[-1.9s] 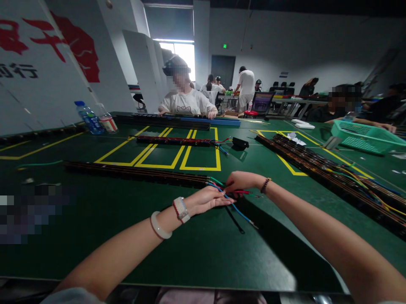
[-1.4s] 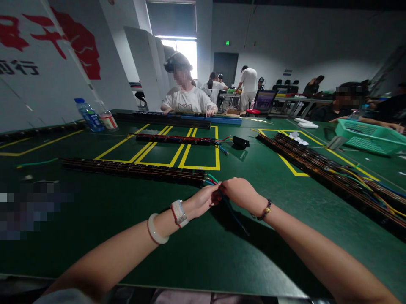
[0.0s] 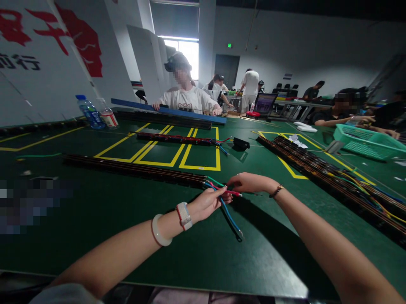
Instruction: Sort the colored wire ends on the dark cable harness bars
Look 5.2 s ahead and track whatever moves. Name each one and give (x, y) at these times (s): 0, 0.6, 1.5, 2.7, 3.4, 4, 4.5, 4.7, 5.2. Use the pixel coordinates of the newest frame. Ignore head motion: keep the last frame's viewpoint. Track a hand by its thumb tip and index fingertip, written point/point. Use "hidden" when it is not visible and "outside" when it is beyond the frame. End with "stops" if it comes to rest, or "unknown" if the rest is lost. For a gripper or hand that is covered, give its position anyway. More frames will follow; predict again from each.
blue wire with ring terminal: (228, 215) (229, 216) (227, 214) (211, 217) (211, 219) (212, 222) (218, 206) (222, 206) (234, 207)
red wire with terminal: (231, 193) (229, 199) (225, 183) (209, 171) (209, 171) (223, 187) (224, 186) (226, 186) (235, 194)
green wire with ring terminal: (221, 185) (214, 178) (219, 180) (223, 180) (224, 181) (219, 182) (223, 178) (223, 181) (225, 185)
left hand: (227, 188)/(231, 192) (230, 193)/(230, 196) (223, 192)/(228, 191) (221, 189)/(222, 199) (222, 194)/(210, 206) (223, 205)/(214, 210) (225, 193)/(221, 200) (226, 190)/(225, 196) (221, 186)/(222, 188)
right hand: (234, 190)/(228, 190) (221, 173)/(220, 175) (232, 182)/(225, 185) (232, 186)/(227, 178) (231, 182)/(226, 174) (224, 179)/(218, 180) (232, 191)/(229, 176) (232, 191)/(235, 185) (228, 196)/(238, 198)

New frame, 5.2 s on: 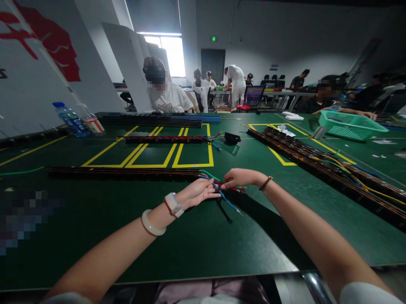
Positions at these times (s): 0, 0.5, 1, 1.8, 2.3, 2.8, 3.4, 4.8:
blue wire with ring terminal: (227, 199) (232, 211) (221, 206) (217, 203) (217, 202) (219, 205) stops
red wire with terminal: (228, 187) (212, 183) (224, 186) (220, 189) (220, 188) (224, 190) (210, 169) (218, 167)
green wire with ring terminal: (218, 180) (215, 182) (216, 178) (208, 170) (215, 169) (210, 169) stops
left hand: (214, 181)/(215, 183) (219, 180)/(221, 183) (220, 181)/(224, 181) (218, 181)/(218, 181) (218, 178)/(218, 180) (217, 180)/(218, 178) (212, 177)/(215, 179) (215, 182)/(218, 183)
right hand: (221, 190)/(231, 191) (217, 192)/(222, 193) (220, 182)/(231, 189) (217, 167)/(217, 169) (222, 171)/(217, 166) (226, 190)/(216, 185) (210, 166)/(213, 176) (222, 159)/(216, 168)

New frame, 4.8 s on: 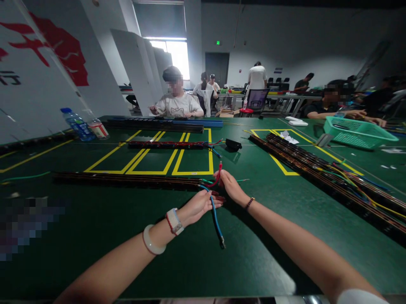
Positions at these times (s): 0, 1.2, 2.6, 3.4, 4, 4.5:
blue wire with ring terminal: (216, 219) (210, 221) (224, 210) (220, 221) (216, 221) (216, 221)
red wire with terminal: (218, 177) (218, 179) (227, 196) (217, 195) (221, 198) (218, 202)
green wire with ring terminal: (212, 182) (212, 182) (219, 187) (216, 191) (216, 185) (210, 181)
left hand: (214, 193)/(216, 194) (217, 193)/(210, 205) (218, 190)/(217, 199) (216, 188)/(221, 193) (221, 194)/(222, 197) (221, 197)/(221, 201)
right hand: (221, 170)/(216, 178) (231, 167)/(218, 174) (227, 200)/(229, 196) (219, 199)/(225, 202) (227, 188)/(226, 187) (218, 174)/(218, 176)

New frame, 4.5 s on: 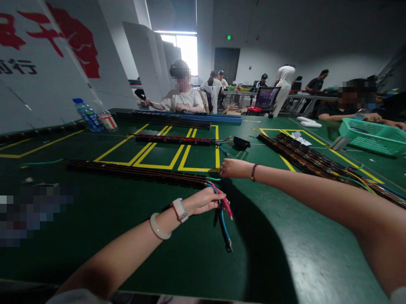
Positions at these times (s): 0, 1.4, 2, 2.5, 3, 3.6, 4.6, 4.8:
blue wire with ring terminal: (223, 221) (224, 220) (223, 220) (190, 213) (215, 220) (213, 218) (230, 220) (230, 223)
red wire with terminal: (225, 201) (207, 176) (213, 174) (213, 174) (213, 174) (226, 187) (231, 207) (221, 196)
green wire with ring terminal: (216, 179) (229, 181) (229, 181) (229, 181) (229, 181) (229, 181) (220, 188) (219, 189)
left hand: (229, 197)/(228, 201) (219, 191)/(225, 192) (223, 191)/(226, 195) (222, 193)/(212, 205) (225, 195)/(215, 205) (220, 200)/(214, 208) (225, 190)/(228, 192) (226, 193)/(226, 195)
right hand: (225, 172)/(225, 175) (198, 172)/(207, 178) (233, 180)/(230, 179) (233, 196)/(229, 192) (228, 170)/(219, 169) (230, 196)/(219, 176) (222, 194)/(228, 202) (222, 198)/(224, 200)

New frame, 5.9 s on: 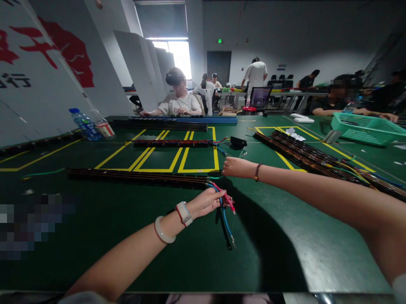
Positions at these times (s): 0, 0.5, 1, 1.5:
red wire with terminal: (227, 198) (227, 197) (223, 184) (205, 176)
right hand: (228, 171)/(227, 174) (230, 177)/(226, 176) (229, 183)/(225, 187) (195, 170)/(206, 176)

